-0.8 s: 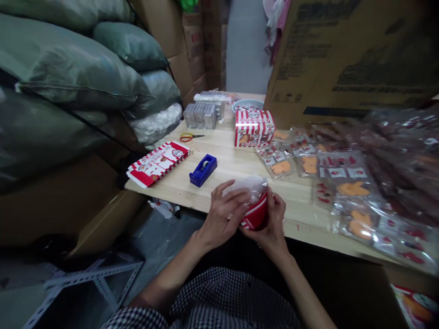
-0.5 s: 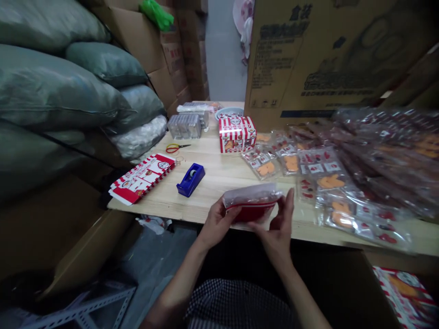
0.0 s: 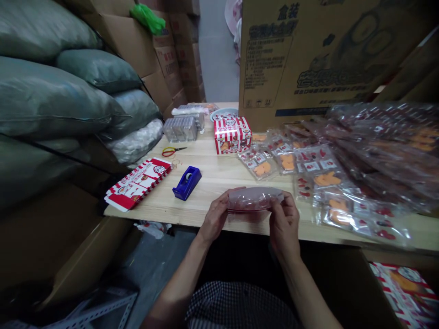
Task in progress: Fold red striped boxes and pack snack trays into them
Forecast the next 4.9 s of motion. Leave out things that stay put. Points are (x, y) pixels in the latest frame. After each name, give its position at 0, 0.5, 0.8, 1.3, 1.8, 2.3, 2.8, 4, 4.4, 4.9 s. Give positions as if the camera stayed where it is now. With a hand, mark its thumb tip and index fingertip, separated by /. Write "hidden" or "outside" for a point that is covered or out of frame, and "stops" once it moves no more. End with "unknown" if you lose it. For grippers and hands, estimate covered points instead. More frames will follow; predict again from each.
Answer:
red and white striped box: (252, 204) (249, 205) (241, 269) (237, 279) (236, 275) (236, 276) (237, 274) (235, 280) (237, 278) (241, 281)
left hand: (229, 199)/(242, 191) (234, 195)/(240, 191) (226, 240)/(230, 233) (221, 240)/(229, 233) (224, 240)/(229, 233) (224, 240)/(231, 238) (230, 237)/(238, 233) (223, 254)/(232, 246) (214, 228)/(217, 217) (184, 186)/(181, 190)
right hand: (272, 196)/(272, 195) (279, 194)/(267, 190) (261, 239)/(251, 235) (251, 241)/(248, 235) (253, 241)/(245, 233) (250, 244)/(244, 241) (246, 237)/(241, 234) (251, 260)/(238, 247) (246, 247)/(242, 244) (251, 253)/(247, 249)

